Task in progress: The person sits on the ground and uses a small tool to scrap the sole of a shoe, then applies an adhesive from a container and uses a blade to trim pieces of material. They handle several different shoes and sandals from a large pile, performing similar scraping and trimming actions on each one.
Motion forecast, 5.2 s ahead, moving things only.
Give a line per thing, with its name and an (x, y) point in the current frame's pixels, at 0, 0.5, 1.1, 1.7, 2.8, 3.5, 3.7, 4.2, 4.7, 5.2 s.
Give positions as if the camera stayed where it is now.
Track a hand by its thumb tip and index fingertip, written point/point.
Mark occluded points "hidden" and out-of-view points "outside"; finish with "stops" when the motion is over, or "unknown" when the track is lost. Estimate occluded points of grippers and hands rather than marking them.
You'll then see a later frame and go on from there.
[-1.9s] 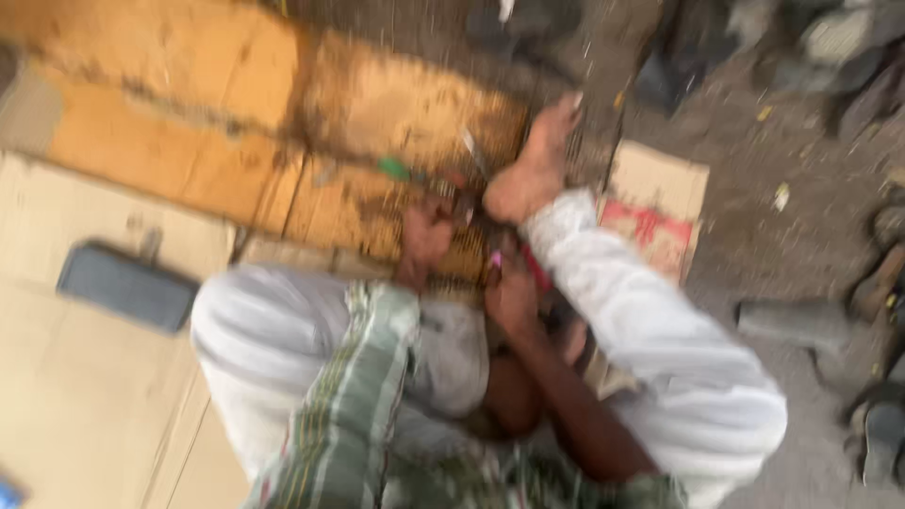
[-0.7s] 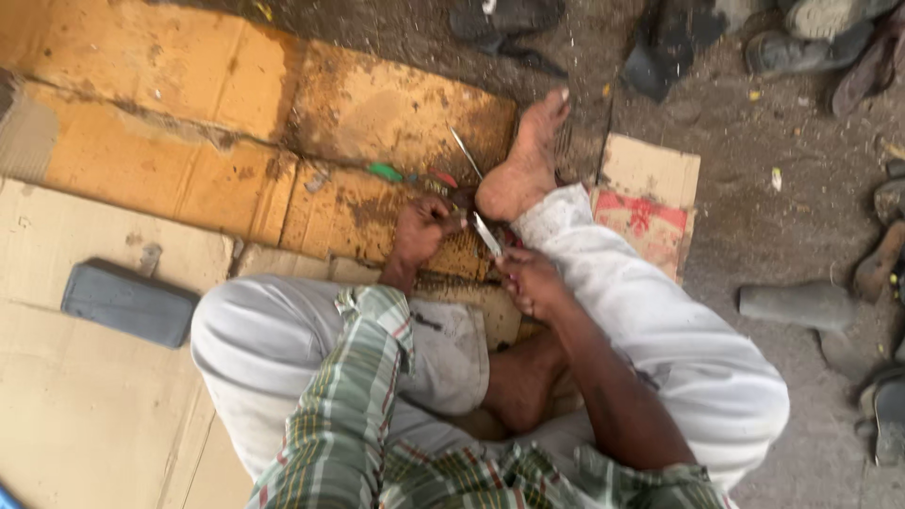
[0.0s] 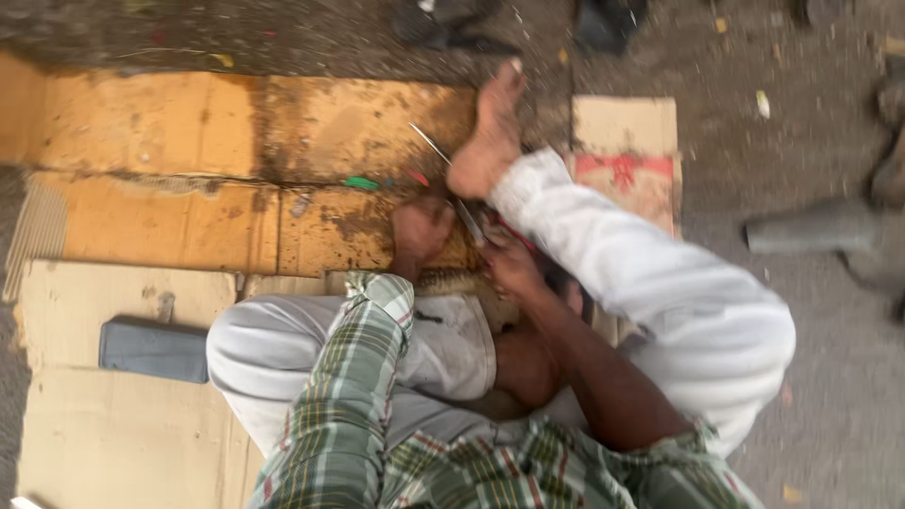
pink-handled knife: (472, 226) (472, 224) (464, 239) (461, 236) (475, 217) (469, 241) (463, 239) (453, 250) (457, 258) (451, 270)
small brown sandal with yellow trim: (447, 206) (443, 198) (442, 209) (443, 209) (434, 214) (434, 212) (433, 219) (439, 222) (443, 232) (440, 231)
left hand: (451, 209)/(443, 207) (445, 202)/(438, 217) (446, 208)/(437, 219) (442, 210)/(435, 220) (434, 196)/(424, 190) (432, 191)/(421, 214) (425, 193)/(424, 187) (437, 196)/(431, 198) (449, 206)/(437, 207) (446, 205)/(438, 205)
right hand: (478, 241)/(477, 242) (472, 243)/(471, 238) (467, 245)/(462, 241) (463, 258)/(459, 256) (478, 248)/(473, 244) (480, 267)/(472, 255) (470, 261)/(469, 259) (446, 256)/(446, 231) (458, 271)/(452, 252) (450, 284)/(450, 278)

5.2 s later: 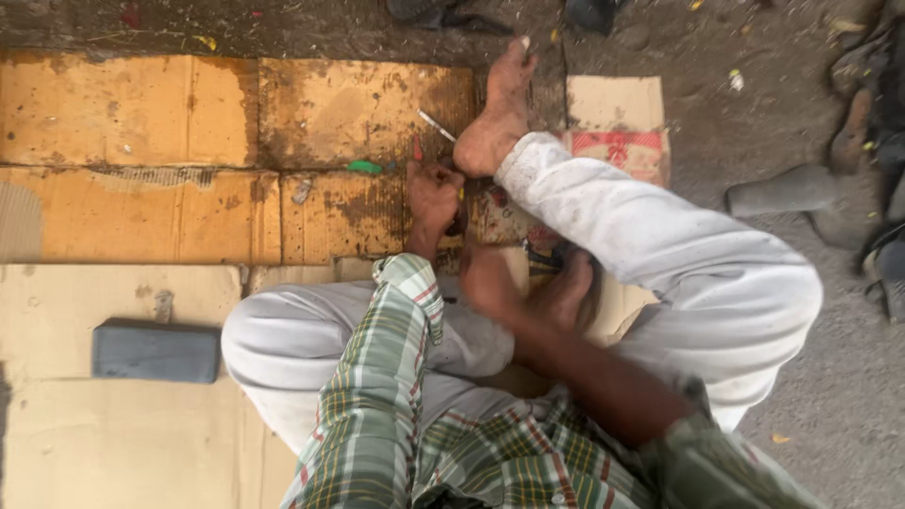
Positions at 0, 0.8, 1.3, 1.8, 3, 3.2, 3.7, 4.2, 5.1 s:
pink-handled knife: (467, 243) (456, 252) (463, 250) (471, 210) (444, 226) (451, 222) (465, 210) (464, 196) (446, 221)
small brown sandal with yellow trim: (452, 204) (452, 203) (464, 200) (450, 187) (443, 181) (444, 181) (430, 176) (435, 167) (440, 165)
left hand: (458, 177)/(449, 177) (449, 167)/(452, 166) (474, 187)/(454, 165) (444, 165)/(429, 175) (430, 155)/(420, 174) (431, 218)/(429, 174) (459, 189)/(437, 198) (459, 167)/(449, 172) (434, 160)/(424, 172)
right hand: (466, 257)/(466, 251) (461, 267)/(457, 256) (464, 267)/(462, 239) (474, 221)/(473, 217) (450, 246)/(441, 229) (457, 243)/(453, 223) (469, 224)/(463, 208) (471, 214)/(467, 209) (444, 243)/(437, 238)

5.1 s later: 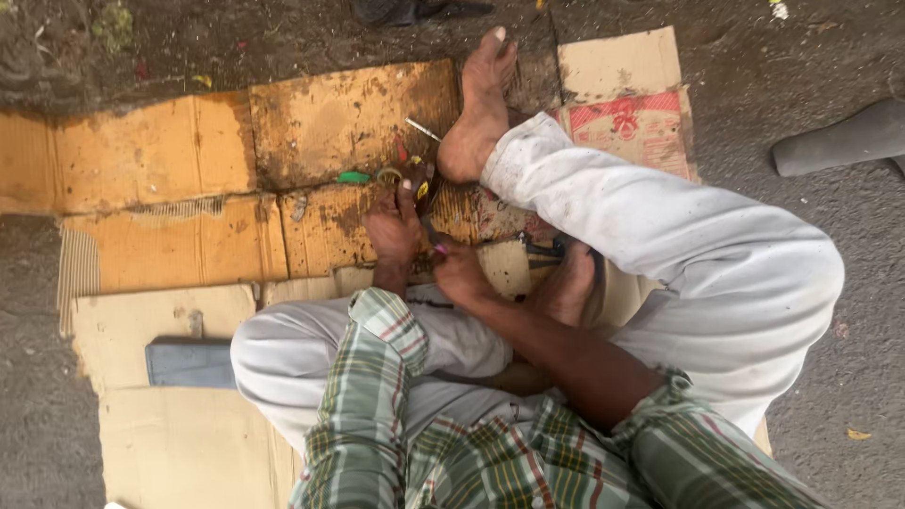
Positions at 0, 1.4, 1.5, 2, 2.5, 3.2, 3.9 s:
pink-handled knife: (433, 238) (405, 248) (410, 251) (449, 215) (443, 228) (420, 235) (413, 236)
small brown sandal with yellow trim: (414, 185) (364, 196) (374, 197) (402, 187) (379, 189) (374, 201) (374, 213)
left hand: (405, 182)/(402, 194) (329, 204)/(342, 201) (352, 183)/(361, 185) (396, 209)/(373, 188) (402, 196)/(378, 191) (388, 210)/(354, 195) (379, 227)/(358, 214)
right hand: (432, 260)/(426, 256) (418, 280)/(409, 261) (421, 274)/(412, 265) (455, 246)/(453, 215) (447, 241)/(445, 232) (435, 244)/(435, 255) (410, 245)/(416, 250)

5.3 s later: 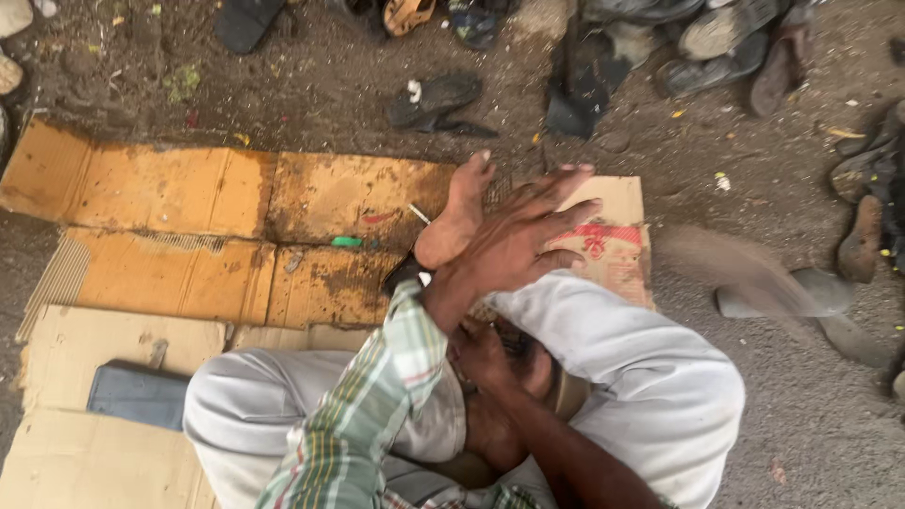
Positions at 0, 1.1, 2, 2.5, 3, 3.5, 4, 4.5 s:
pink-handled knife: hidden (501, 314) (548, 289) (410, 84) (423, 148) outside outside (424, 85)
thin metal rod with red handle: (420, 215) (420, 215) (485, 273) (457, 218) stops
black sandal with white patch on sole: (433, 100) (433, 100) (433, 100) (384, 99) (328, 175) (268, 123) stops
small black shoe: hidden hidden hidden hidden hidden hidden (414, 224) (438, 252)
tan woven child's sandal: (407, 13) (407, 13) (407, 13) (407, 13) (407, 13) (407, 13) (390, 10) (369, 6)
left hand: (498, 206)/(490, 167) (275, 280)/(275, 261) (325, 260)/(327, 249) (334, 227)/(340, 226) (334, 224)/(338, 215) (335, 249)/(334, 241) (337, 257)/(338, 254) (339, 261)/(339, 262)
right hand: (449, 325)/(444, 335) (498, 315)/(506, 296) (557, 297)/(567, 295) (442, 107)/(423, 71) (425, 139)/(424, 114) outside outside (463, 88)/(457, 66)

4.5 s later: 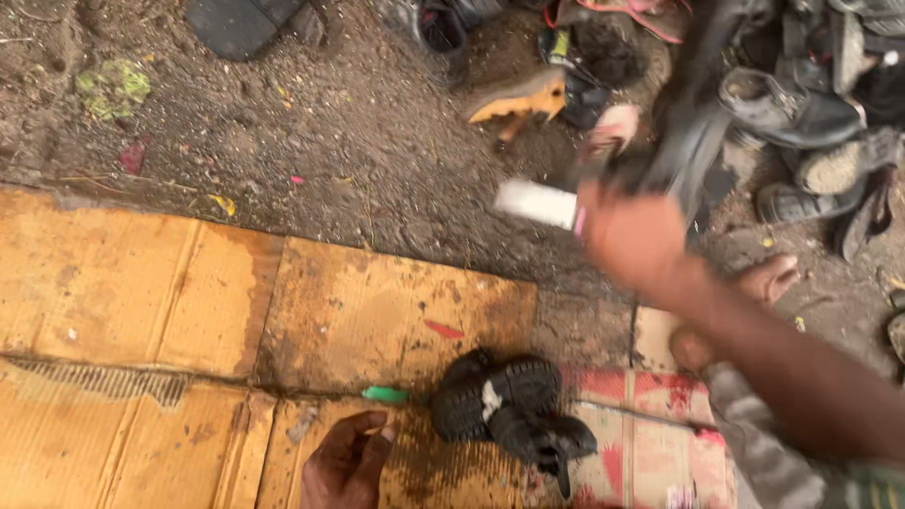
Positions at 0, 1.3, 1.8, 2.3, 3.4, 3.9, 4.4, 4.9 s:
pink-handled knife: (544, 206) (536, 315) hidden hidden (589, 57) (498, 65) (583, 350) (729, 116)
worn black leather shoe: (689, 134) (512, 408) stops
black strap shoe: hidden (563, 229) (551, 365) (551, 365) (551, 365) (551, 365) hidden hidden
black lace-up shoe: hidden hidden hidden hidden (524, 44) (508, 73) (535, 310) (472, 304)
tan woven child's sandal: (520, 99) (497, 89) (497, 89) (497, 89) (497, 89) (497, 89) (504, 218) (516, 189)
left hand: (388, 435)/(378, 426) (374, 418)/(369, 413) (385, 433)/(380, 423) (391, 425)/(385, 424) (390, 399)/(389, 394) (394, 377)/(399, 375) (402, 345)/(400, 341) (419, 341)/(405, 324)
right hand: (609, 232)/(606, 201) (605, 292)/(553, 249) outside unknown

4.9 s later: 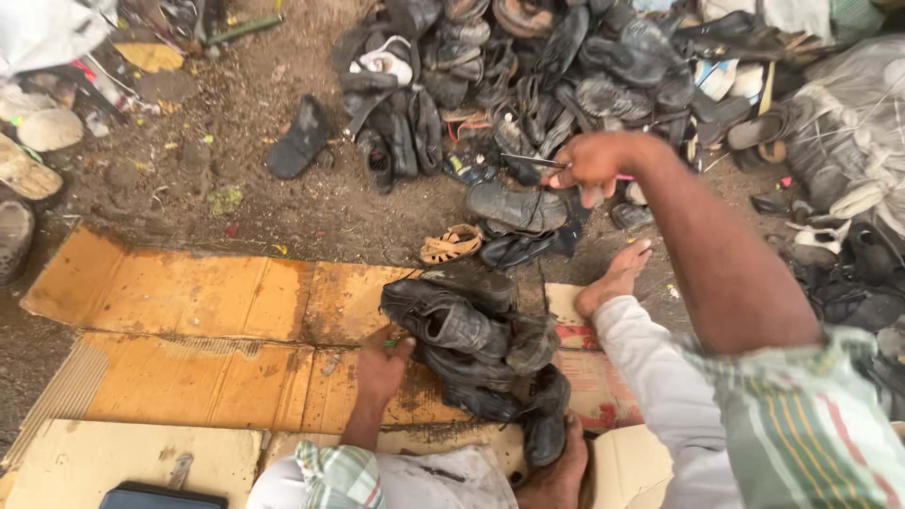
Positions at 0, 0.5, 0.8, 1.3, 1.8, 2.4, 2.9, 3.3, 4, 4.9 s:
pink-handled knife: (537, 161) (598, 407) (619, 387) (591, 442) (555, 422) (512, 399) (586, 421) (585, 441) (603, 433) hidden
small black shoe: (546, 417) (546, 417) (546, 417) (563, 439) (540, 423) (514, 385) (544, 393) (544, 393) (544, 393) hidden
black lace-up shoe: (441, 317) (462, 301) (451, 316) (408, 370) (398, 355) (371, 325) (389, 337) (384, 316) (379, 338) hidden
left hand: (405, 346)/(396, 339) (493, 315)/(466, 324) (482, 352)/(460, 331) (448, 426)/(399, 403) (443, 414)/(389, 382) (421, 379)/(403, 354) (429, 390)/(408, 359) (423, 379)/(402, 360) (410, 394)/(386, 371) (821, 259)/(819, 282)
right hand: (561, 176)/(556, 172) (586, 414)/(578, 392) (610, 409)/(605, 405) (579, 462)/(586, 420) (562, 461)/(556, 391) (520, 416)/(530, 362) (571, 420)/(579, 385) (580, 436)/(586, 400) (594, 436)/(594, 417) (706, 246)/(683, 253)

